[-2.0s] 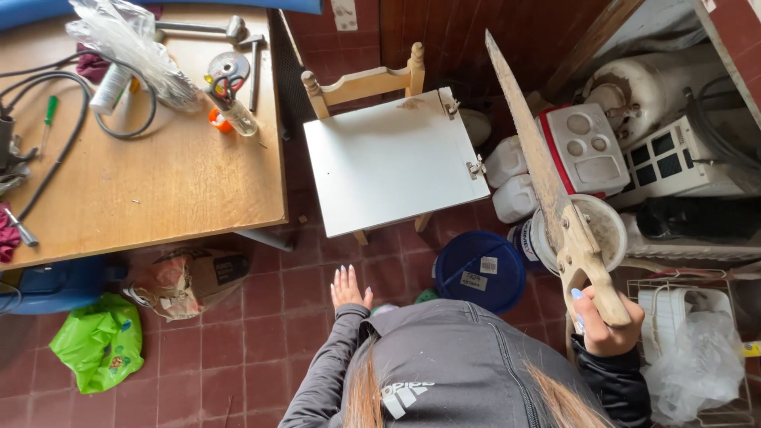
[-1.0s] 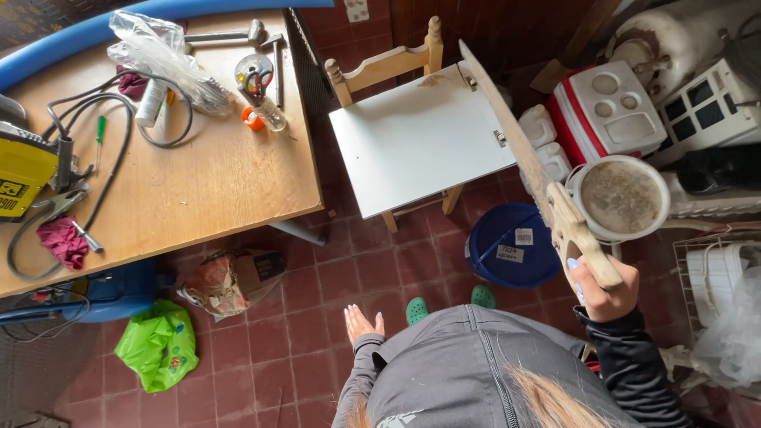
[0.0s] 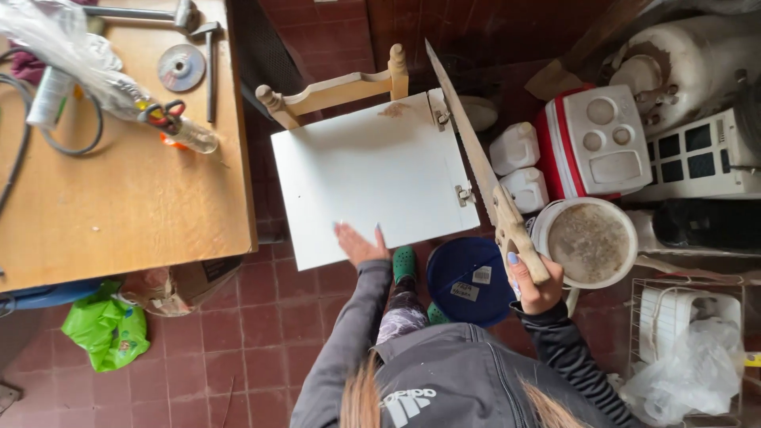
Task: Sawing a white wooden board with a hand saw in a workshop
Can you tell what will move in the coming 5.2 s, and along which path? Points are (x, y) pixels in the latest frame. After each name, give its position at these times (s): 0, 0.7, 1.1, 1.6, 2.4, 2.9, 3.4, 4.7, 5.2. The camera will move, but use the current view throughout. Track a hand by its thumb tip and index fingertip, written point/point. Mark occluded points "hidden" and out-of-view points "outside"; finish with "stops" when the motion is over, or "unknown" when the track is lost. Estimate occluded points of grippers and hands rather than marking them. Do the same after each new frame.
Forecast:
hand saw with wooden handle: (489, 181) (459, 148) (451, 137) (446, 133) (451, 147) (450, 159) (453, 173) (462, 184) (456, 179)
left hand: (380, 226)/(343, 222) (396, 172)/(360, 172) stops
right hand: (513, 255)/(514, 272) (488, 217)/(487, 225) (477, 214)/(468, 209) (471, 194)/(468, 199) (472, 221)/(474, 225) (480, 234)/(479, 238) (476, 262)/(479, 262) (481, 269)/(483, 284) (483, 269)/(483, 270)

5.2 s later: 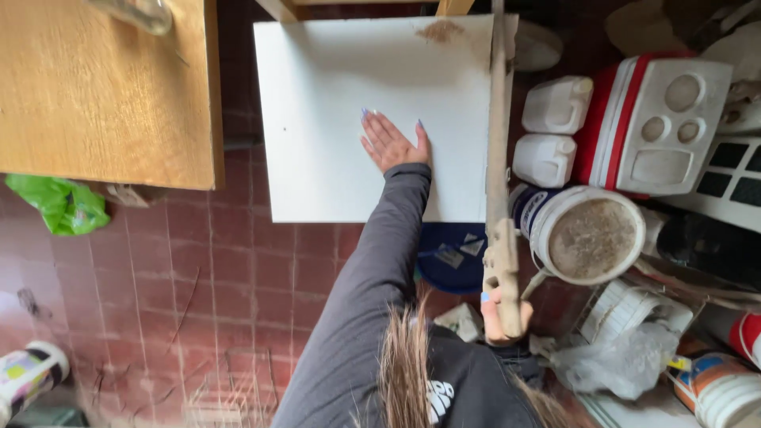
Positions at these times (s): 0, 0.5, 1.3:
hand saw with wooden handle: (498, 166) (492, 128) (500, 126)
right hand: (493, 290)/(491, 289) (499, 247)/(498, 250) (502, 249)/(501, 253)

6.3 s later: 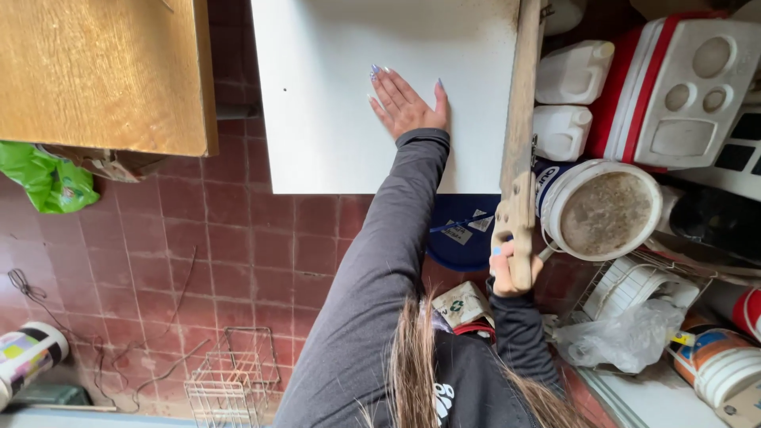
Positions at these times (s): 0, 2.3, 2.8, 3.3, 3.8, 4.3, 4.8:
hand saw with wooden handle: (521, 125) (522, 105) (542, 24) outside (659, 302) (632, 278) (573, 258)
left hand: (435, 89)/(384, 75) (435, 87)/(385, 73) (436, 82)/(384, 70) (437, 85)/(388, 73) (437, 98)/(386, 73) (361, 191)/(348, 194) (339, 173)/(328, 181)
right hand: (510, 246)/(506, 254) (550, 233)/(528, 210) (548, 107)/(538, 108) outside outside outside (551, 400)/(541, 410)

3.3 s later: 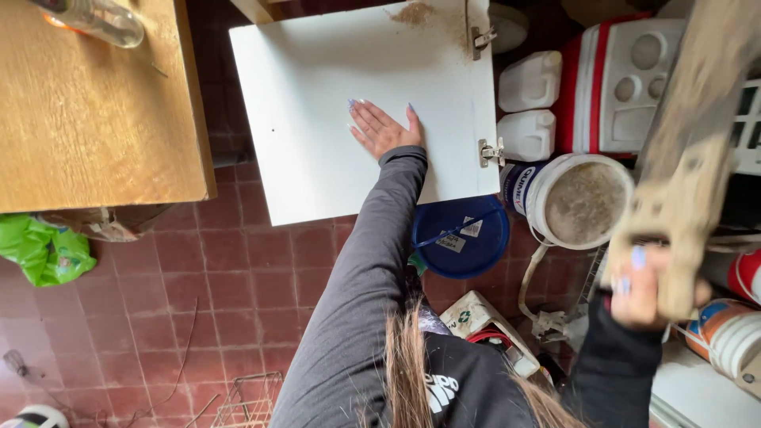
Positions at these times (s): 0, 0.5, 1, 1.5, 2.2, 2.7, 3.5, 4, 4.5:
hand saw with wooden handle: (696, 113) (634, 269) (601, 248) (543, 236) (493, 163) (488, 143) (489, 144) (493, 132) (487, 119)
left hand: (407, 106)/(362, 101) (409, 117)/(360, 101) (352, 211)/(340, 216) (329, 197)/(319, 207) (327, 196)/(324, 205) (327, 195)/(326, 204) (411, 139)/(373, 124) (428, 128)/(385, 104) (432, 124)/(387, 101)
right hand: (726, 231)/(701, 161) (617, 404)/(604, 411) (590, 401)/(585, 405) (550, 372)/(542, 381) (501, 281)/(502, 299) (492, 257)/(491, 269) (502, 259)/(497, 263) (498, 250)/(494, 249) (493, 228)/(497, 237)

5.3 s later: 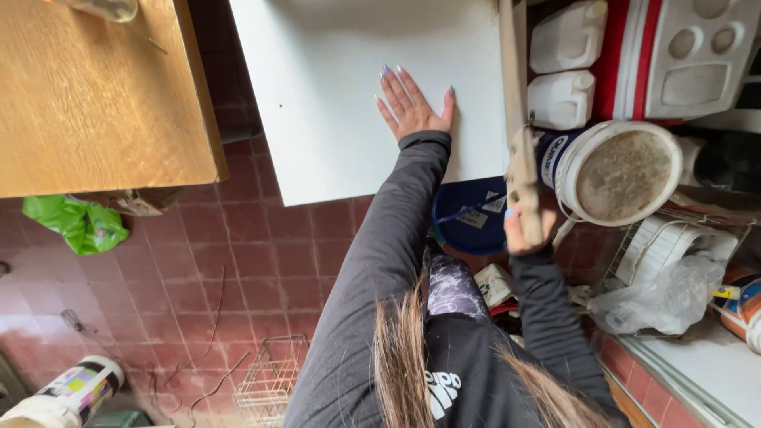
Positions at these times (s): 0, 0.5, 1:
hand saw with wooden handle: (515, 95) (517, 103) (514, 114)

